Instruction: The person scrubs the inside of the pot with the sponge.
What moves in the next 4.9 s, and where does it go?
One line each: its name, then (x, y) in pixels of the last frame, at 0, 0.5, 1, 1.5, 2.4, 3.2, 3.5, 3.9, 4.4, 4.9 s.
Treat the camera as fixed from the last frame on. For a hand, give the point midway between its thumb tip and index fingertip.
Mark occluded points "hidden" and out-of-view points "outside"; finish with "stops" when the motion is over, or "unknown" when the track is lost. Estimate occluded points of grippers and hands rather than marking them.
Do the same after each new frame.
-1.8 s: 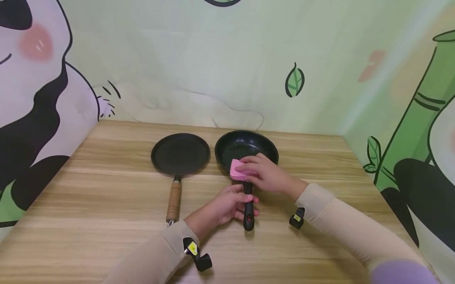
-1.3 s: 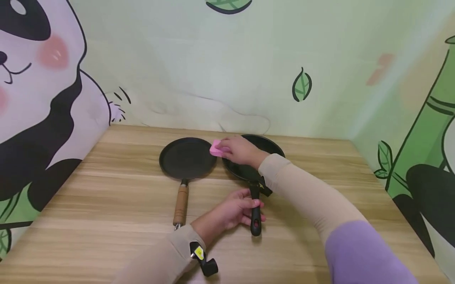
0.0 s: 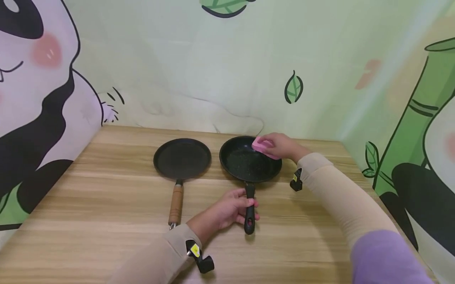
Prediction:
pink sponge: (259, 145) (242, 147) (230, 152) (236, 166) (228, 154) (247, 145) (249, 151) (253, 158) (233, 163) (229, 159)
right hand: (256, 146) (240, 148) (228, 152) (235, 166) (226, 154) (244, 146) (247, 151) (250, 160) (232, 164) (228, 159)

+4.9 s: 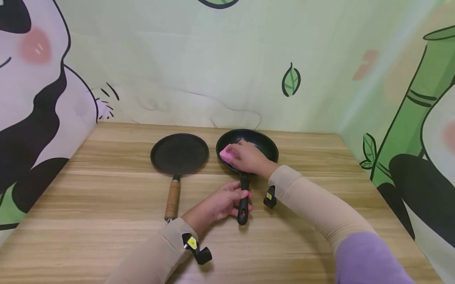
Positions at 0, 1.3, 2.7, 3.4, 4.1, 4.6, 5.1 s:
pink sponge: (227, 154) (254, 153) (254, 153) (253, 157) (254, 160) (255, 162) (254, 166)
right hand: (226, 154) (252, 152) (252, 152) (251, 155) (248, 158) (250, 160) (249, 165)

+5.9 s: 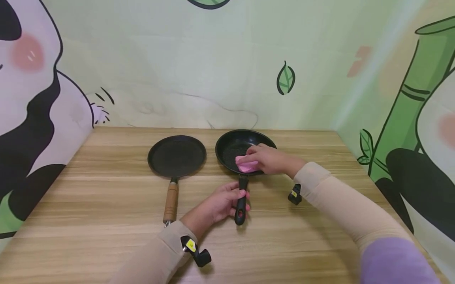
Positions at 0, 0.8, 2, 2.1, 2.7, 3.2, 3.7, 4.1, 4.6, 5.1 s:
pink sponge: (245, 164) (251, 164) (232, 153) (231, 152) (230, 149) (228, 146) (235, 140) (246, 139) (244, 145) (244, 145)
right hand: (241, 163) (247, 163) (229, 155) (228, 154) (229, 152) (227, 150) (231, 142) (243, 140) (242, 147) (240, 147)

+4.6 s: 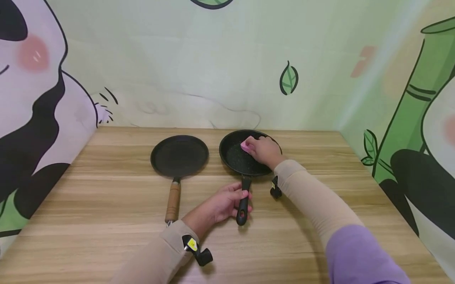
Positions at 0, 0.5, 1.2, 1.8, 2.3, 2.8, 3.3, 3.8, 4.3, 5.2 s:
pink sponge: (247, 145) (246, 145) (246, 145) (245, 146) (245, 146) (240, 148) (235, 161) (231, 154) (235, 148) (246, 156)
right hand: (244, 147) (242, 147) (242, 147) (242, 148) (242, 147) (237, 149) (232, 162) (229, 156) (233, 150) (244, 158)

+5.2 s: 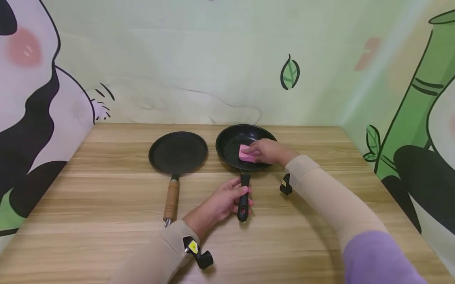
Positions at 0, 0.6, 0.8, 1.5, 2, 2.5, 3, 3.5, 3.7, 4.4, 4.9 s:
pink sponge: (246, 153) (229, 152) (230, 147) (240, 146) (239, 159) (238, 156) (236, 145) (229, 154) (235, 159) (231, 155) (229, 144)
right hand: (244, 155) (228, 154) (229, 149) (238, 148) (237, 161) (237, 157) (234, 147) (228, 156) (234, 161) (230, 156) (229, 146)

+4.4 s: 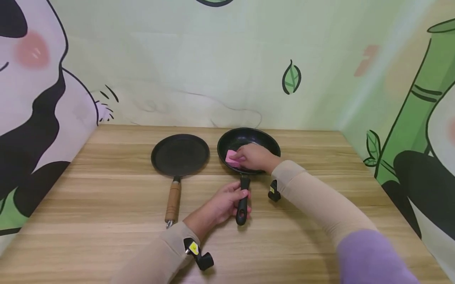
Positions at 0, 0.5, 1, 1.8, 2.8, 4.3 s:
pink sponge: (232, 158) (231, 147) (239, 144) (243, 147) (240, 160) (238, 159)
right hand: (232, 159) (230, 148) (238, 146) (240, 148) (238, 162) (237, 157)

